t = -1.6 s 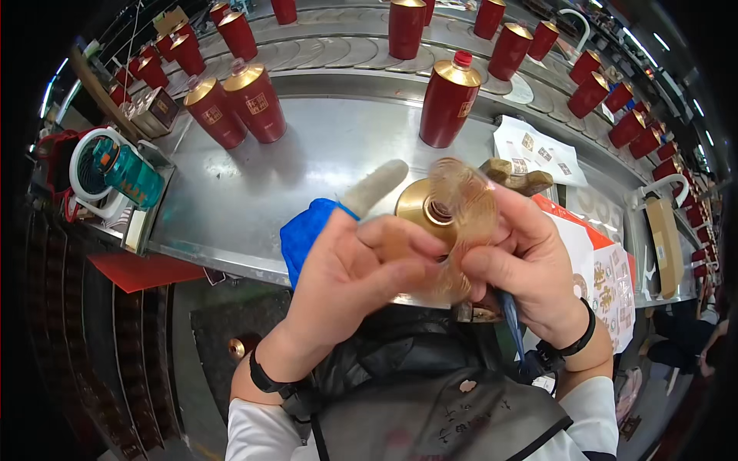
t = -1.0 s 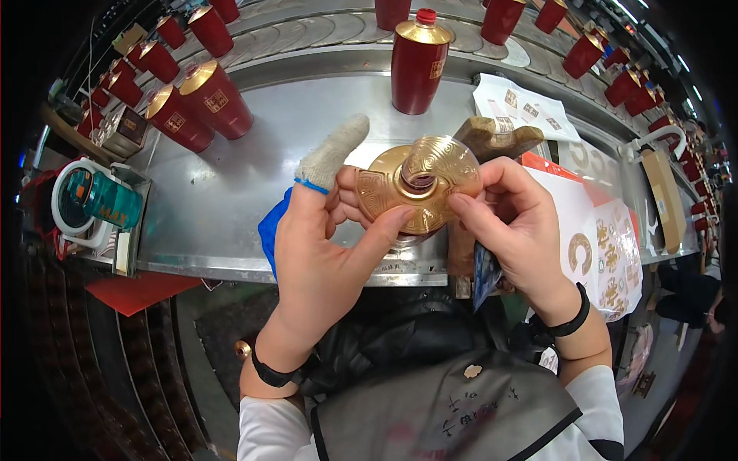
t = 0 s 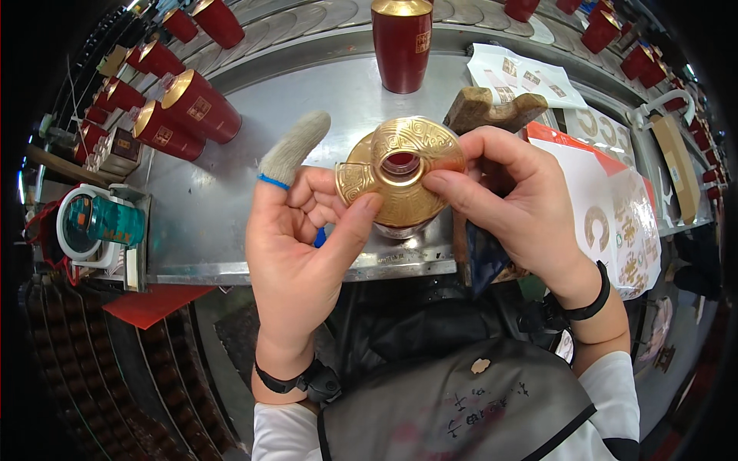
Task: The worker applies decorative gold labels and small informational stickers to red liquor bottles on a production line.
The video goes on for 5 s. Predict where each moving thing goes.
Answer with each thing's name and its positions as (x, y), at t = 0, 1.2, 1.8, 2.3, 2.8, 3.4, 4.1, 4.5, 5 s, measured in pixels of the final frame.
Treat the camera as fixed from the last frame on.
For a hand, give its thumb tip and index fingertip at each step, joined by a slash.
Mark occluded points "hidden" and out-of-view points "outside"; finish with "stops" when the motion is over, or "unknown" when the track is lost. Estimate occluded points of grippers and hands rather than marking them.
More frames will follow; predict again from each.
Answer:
red bottle with gold shoulder and open neck: (400, 184) (400, 184) (400, 184) (400, 184) (400, 184) (399, 184) (405, 179) (411, 175) (414, 176)
gold patterned ring decal: (413, 148) (409, 143) (408, 143) (408, 144) (410, 144) (426, 146) (435, 139) stops
left hand: (366, 203)/(318, 123) (366, 202)/(320, 125) (367, 198)/(323, 123) (368, 200)/(327, 124) (353, 185)/(319, 121) (384, 167)/(363, 122) (382, 152)/(396, 121) (384, 154)/(401, 119) (387, 146)/(409, 122)
right hand: (434, 182)/(435, 168) (435, 177)/(434, 168) (438, 178)/(439, 164) (435, 184)/(439, 164) (435, 183)/(442, 165) (439, 185)/(452, 168) (449, 187)/(456, 158) (454, 190)/(459, 160) (454, 190)/(459, 160)

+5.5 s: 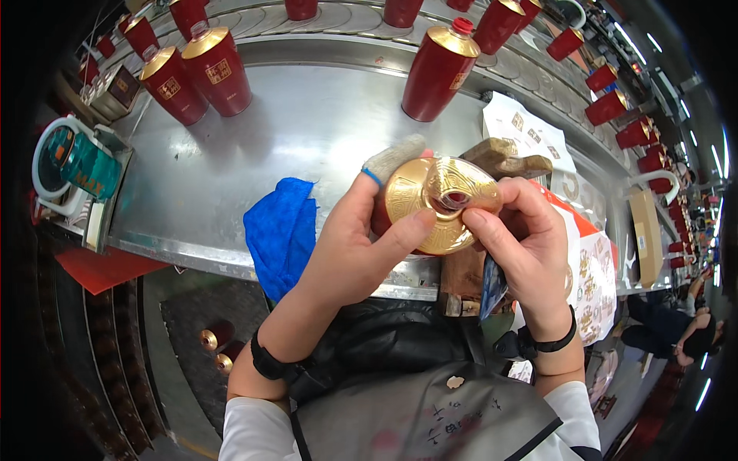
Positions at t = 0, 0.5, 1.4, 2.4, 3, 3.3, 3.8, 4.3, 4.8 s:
red bottle with gold shoulder and open neck: (432, 207) (429, 210) (425, 205) (425, 194) (426, 198) (421, 197) stops
gold patterned ring decal: (457, 184) (453, 185) (447, 183) (438, 187) (440, 187) (437, 183) (436, 182) (434, 177) (433, 188)
dark blue squeegee card: (492, 286) (493, 285) (499, 276) (500, 263) (508, 263) (504, 260) (503, 261) stops
left hand: (431, 213)/(418, 147) (423, 211)/(411, 148) (446, 253)/(393, 153) (447, 222)/(385, 135) (435, 249)/(384, 117) (427, 214)/(384, 125) (429, 239)/(365, 121) (423, 207)/(382, 126) (424, 244)/(378, 121)
right hand: (466, 217)/(474, 205) (467, 215)/(471, 207) (463, 204)/(472, 194) (454, 195)/(461, 177) (449, 204)/(460, 198) (452, 193)/(461, 200) (449, 194)/(459, 188) (449, 186)/(461, 195) (447, 201)/(455, 189)

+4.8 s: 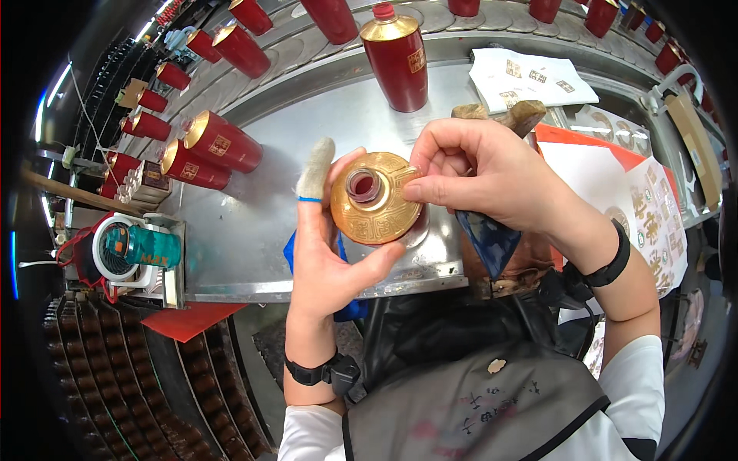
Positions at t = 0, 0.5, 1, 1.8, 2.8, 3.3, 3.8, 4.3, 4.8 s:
dark blue squeegee card: (490, 242) (489, 244) (486, 241) (462, 260) (465, 252) (467, 256) (468, 254) (466, 249) (471, 259)
left hand: (405, 243)/(327, 147) (395, 215)/(336, 148) (406, 230)/(317, 149) (350, 201)/(330, 151) (406, 243)/(330, 158) unknown
right hand: (408, 196)/(417, 180) (408, 192)/(414, 184) (405, 190)/(417, 183) (387, 224)/(384, 143) (387, 208)/(373, 160) (390, 216)/(373, 158) (393, 200)/(376, 154) (391, 195)/(372, 157) (392, 219)/(372, 157)

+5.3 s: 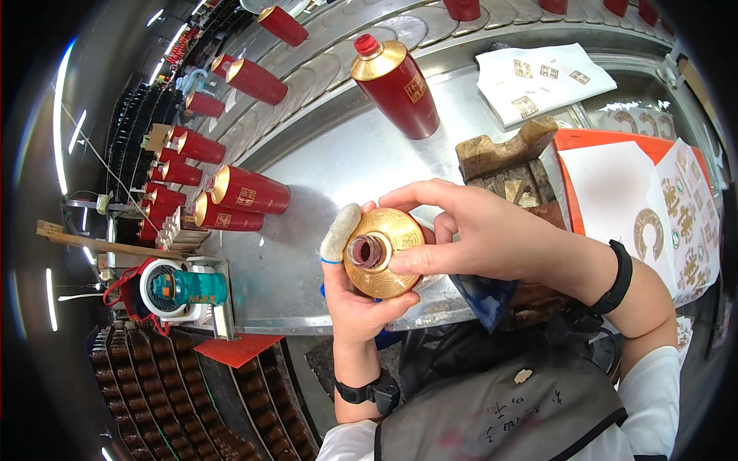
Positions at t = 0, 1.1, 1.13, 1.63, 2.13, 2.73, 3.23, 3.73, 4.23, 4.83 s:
red bottle with gold shoulder and open neck: (384, 251) (385, 253) (386, 254) (396, 261) (393, 259) stops
gold patterned ring decal: (397, 242) (394, 254) (395, 254) (404, 261) (403, 258) (407, 259) (405, 257) (403, 258) (408, 247) (403, 245)
dark blue squeegee card: (485, 297) (494, 289) (498, 289) (513, 244) (481, 248) (481, 269) (477, 274) (476, 269) (463, 262) (454, 256)
left hand: (423, 299)/(349, 213) (421, 303)/(348, 210) (422, 304)/(348, 209) (417, 315)/(355, 205) (401, 322)/(346, 205) (409, 295)/(348, 211) (416, 286)/(346, 211) (416, 297)/(345, 213) (403, 276)/(367, 204) (417, 271)/(388, 209)
right hand: (406, 267)/(379, 208) (411, 246)/(385, 212) (412, 242)/(385, 214) (476, 169)/(453, 211) (484, 256)/(461, 208) (481, 275)/(460, 238) (471, 279)/(451, 239) (473, 275)/(454, 237) (453, 263)/(431, 222) (449, 260)/(422, 231)

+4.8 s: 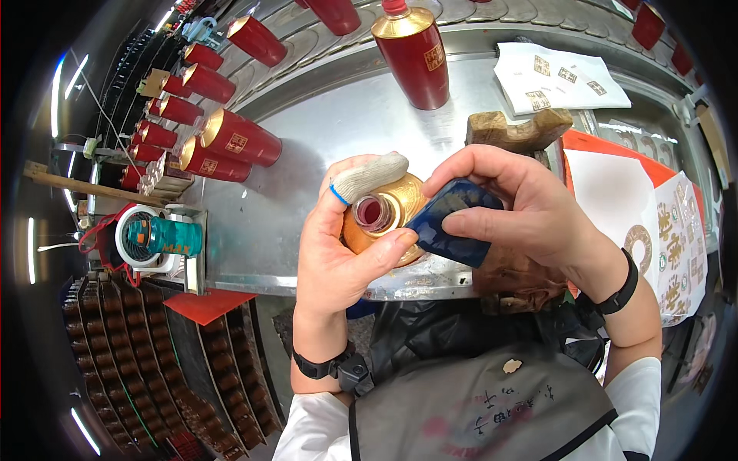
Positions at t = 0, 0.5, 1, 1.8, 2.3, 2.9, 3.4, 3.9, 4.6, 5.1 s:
gold patterned ring decal: (401, 205) (402, 205) (403, 218) (402, 205) (402, 203) (398, 217) (400, 224) (401, 224) stops
dark blue squeegee card: (457, 222) (458, 221) (474, 219) (457, 233) (458, 233) (468, 208) (468, 207) (466, 210) stops
left hand: (412, 235)/(391, 166) (412, 236)/(393, 168) (395, 247)/(353, 164) (411, 246)/(387, 168) (414, 243)/(389, 168) (406, 240)/(383, 176) (410, 247)/(359, 166) (409, 240)/(360, 167) (391, 240)/(365, 169) (393, 232)/(364, 167)
right hand: (450, 226)/(426, 192) (450, 226)/(426, 192) (470, 218)/(451, 182) (448, 238)/(433, 204) (448, 238)/(434, 208) (467, 194)/(448, 165) (469, 194)/(454, 166) (466, 198)/(452, 168) stops

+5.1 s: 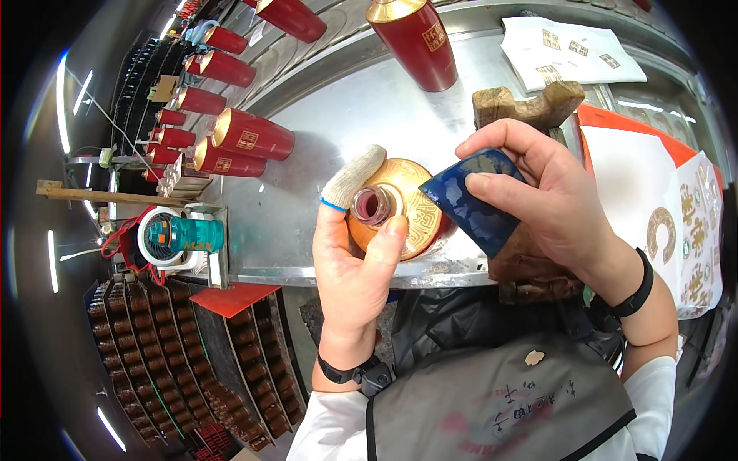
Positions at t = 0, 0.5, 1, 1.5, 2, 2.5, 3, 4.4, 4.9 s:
red bottle with gold shoulder and open neck: (395, 209) (396, 208) (398, 209) (399, 207) (407, 202) stops
dark blue squeegee card: (476, 199) (477, 201) (478, 203) (483, 201) (513, 229) (499, 266) (505, 260) (515, 241) (511, 240)
left hand: (399, 220)/(367, 155) (403, 218)/(367, 154) (416, 231)/(365, 150) (423, 222)/(362, 152) (396, 209)/(382, 165) (406, 221)/(387, 165) (402, 208)/(394, 172) (417, 218)/(387, 171) (437, 245)/(365, 164)
right hand: (473, 184)/(459, 156) (473, 185)/(460, 157) (477, 186)/(464, 159) (480, 178)/(464, 151) (468, 149)/(454, 150) (421, 223)/(425, 160) (418, 223)/(426, 166) (449, 168)/(438, 154) (483, 188)/(463, 165)

